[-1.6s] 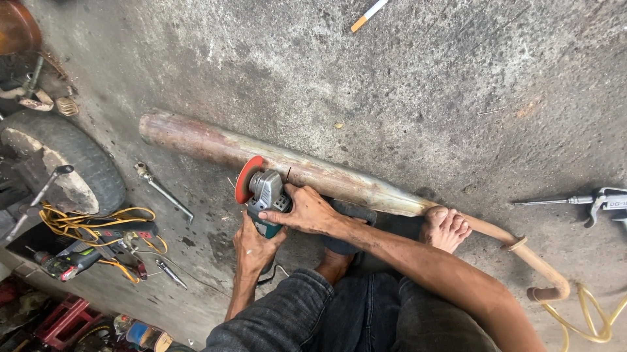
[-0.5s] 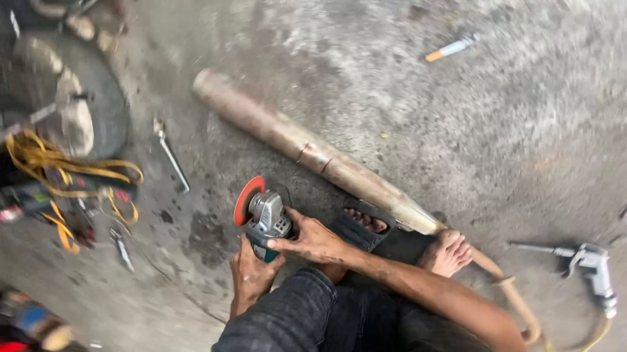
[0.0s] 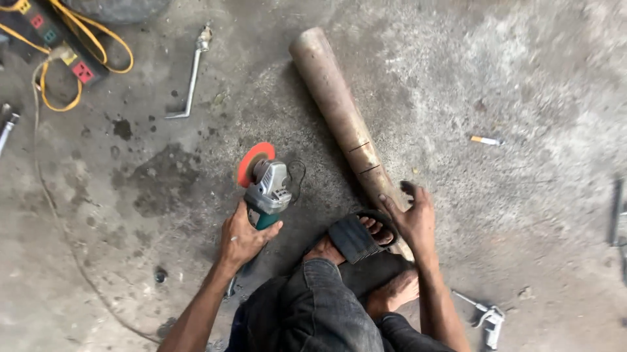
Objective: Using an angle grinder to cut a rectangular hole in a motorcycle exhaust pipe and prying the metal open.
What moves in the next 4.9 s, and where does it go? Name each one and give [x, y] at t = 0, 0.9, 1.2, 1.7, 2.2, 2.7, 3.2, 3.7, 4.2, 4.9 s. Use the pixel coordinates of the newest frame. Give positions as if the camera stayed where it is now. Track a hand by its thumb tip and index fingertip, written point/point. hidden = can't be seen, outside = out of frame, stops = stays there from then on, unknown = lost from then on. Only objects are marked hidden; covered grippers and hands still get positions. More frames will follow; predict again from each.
teal angle grinder: [266, 194] [241, 200] [261, 188] [386, 187] [396, 202] [402, 201] [397, 198] [403, 204] stops
rusty motorcycle exhaust pipe: [380, 191] [468, 211] [474, 223] [485, 216] [477, 223] stops
left hand: [282, 223]/[255, 203] [258, 230]/[235, 200] [274, 219]/[258, 187] [378, 232]/[366, 181] [381, 232]/[380, 188] [370, 229]/[379, 183] [359, 223]/[358, 189] [366, 223]/[365, 192] [366, 221]/[371, 187] [369, 223]/[380, 189]
right hand: [376, 200]/[397, 184] [441, 212]/[452, 189] [453, 229]/[453, 199] [456, 227]/[459, 207] [454, 229]/[434, 226] [436, 202]/[408, 194] [444, 204]/[416, 190] [451, 208]/[415, 197] stops

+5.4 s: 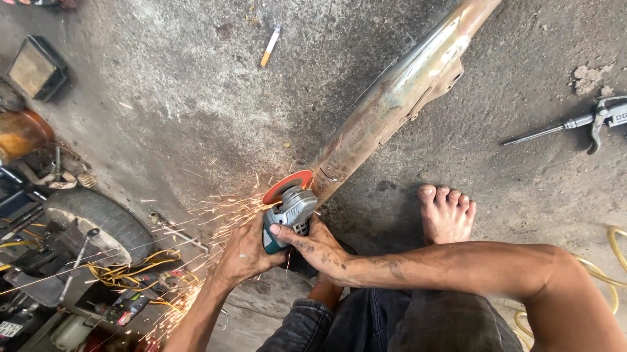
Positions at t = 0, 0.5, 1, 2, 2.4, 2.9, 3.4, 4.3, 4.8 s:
left hand: [290, 255]/[271, 223] [290, 255]/[274, 223] [288, 258]/[271, 226] [292, 256]/[277, 223] [295, 253]/[278, 218] [294, 256]/[279, 222] [293, 255]/[275, 222] [294, 254]/[274, 212] [295, 251]/[278, 211]

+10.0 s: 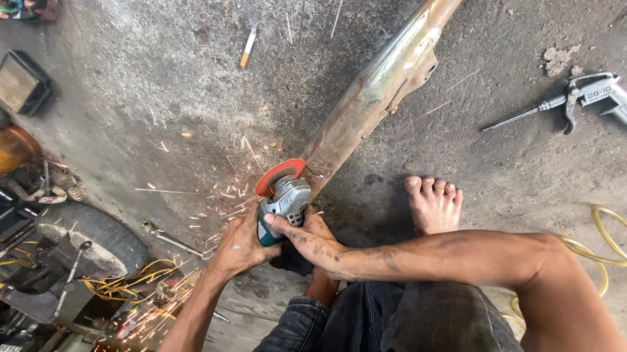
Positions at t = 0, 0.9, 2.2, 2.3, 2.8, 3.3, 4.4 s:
teal angle grinder: [282, 200] [282, 200] [282, 200] [283, 201] [281, 202] [277, 206] [277, 218]
left hand: [287, 249]/[266, 206] [286, 249]/[266, 207] [286, 250]/[267, 206] [287, 249]/[269, 204] [286, 249]/[267, 211] [284, 255]/[260, 213] [281, 259]/[263, 225]
right hand: [257, 209]/[283, 209] [260, 207]/[284, 210] [260, 207]/[284, 210] [260, 207]/[283, 209] [259, 207]/[285, 208] [252, 215]/[278, 214] [255, 237]/[270, 220]

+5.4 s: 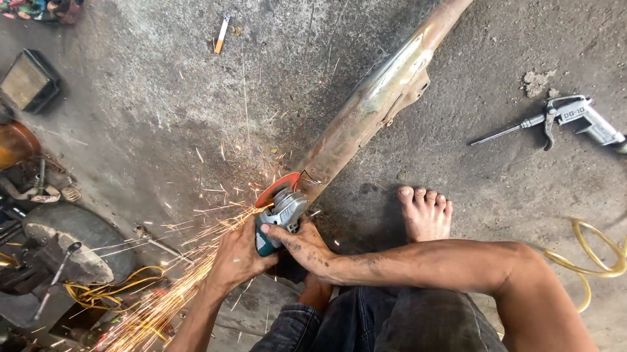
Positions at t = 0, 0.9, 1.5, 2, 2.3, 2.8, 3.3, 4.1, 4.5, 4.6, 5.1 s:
teal angle grinder: [279, 213] [284, 206] [284, 204] [283, 204] [284, 205] [273, 213] [187, 240] [178, 303] [178, 326] [190, 315] [177, 255]
rusty motorcycle exhaust pipe: [368, 108] [368, 108] [368, 108] [368, 108] [368, 108] [368, 108] [368, 108] [373, 112] [311, 155] [303, 157] [303, 122]
left hand: [278, 256]/[262, 219] [287, 251]/[268, 218] [287, 252]/[267, 218] [291, 251]/[268, 210] [287, 249]/[270, 214] [281, 254]/[252, 218] [229, 270]/[204, 227] [197, 311]/[195, 295] [196, 336]/[195, 310] [208, 322]/[205, 304] [199, 254]/[180, 262]
right hand: [265, 226]/[274, 210] [258, 217]/[280, 213] [257, 214]/[281, 210] [259, 215]/[282, 212] [257, 213]/[279, 211] [240, 227]/[270, 215] [136, 285]/[198, 220] [374, 144]/[335, 110] [309, 181]/[285, 150] [300, 185]/[277, 152] [312, 151]/[288, 114]

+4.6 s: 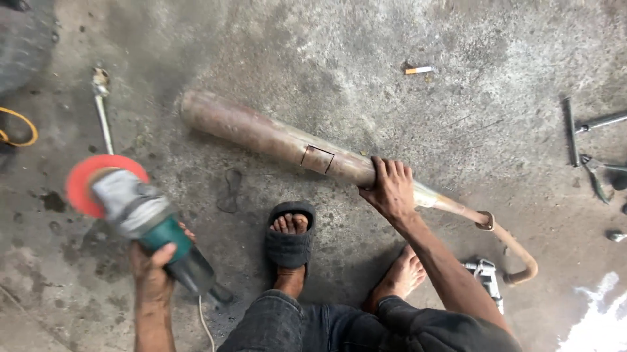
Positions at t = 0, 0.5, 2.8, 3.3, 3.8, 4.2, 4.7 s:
teal angle grinder: [147, 223] [137, 147] hidden [130, 79] stops
rusty motorcycle exhaust pipe: [372, 174] [383, 153] [400, 164] [400, 164] [400, 164] [400, 164] [395, 165]
long flathead screwdriver: hidden hidden hidden hidden hidden [305, 72] [300, 91]
left hand: [174, 246]/[169, 224] [167, 167]/[126, 156] unknown
right hand: [358, 190]/[374, 156] [385, 177]/[391, 141] outside/[586, 244] [413, 245]/[413, 251] [408, 257]/[412, 257] [376, 186]/[377, 149] [384, 181]/[388, 147]

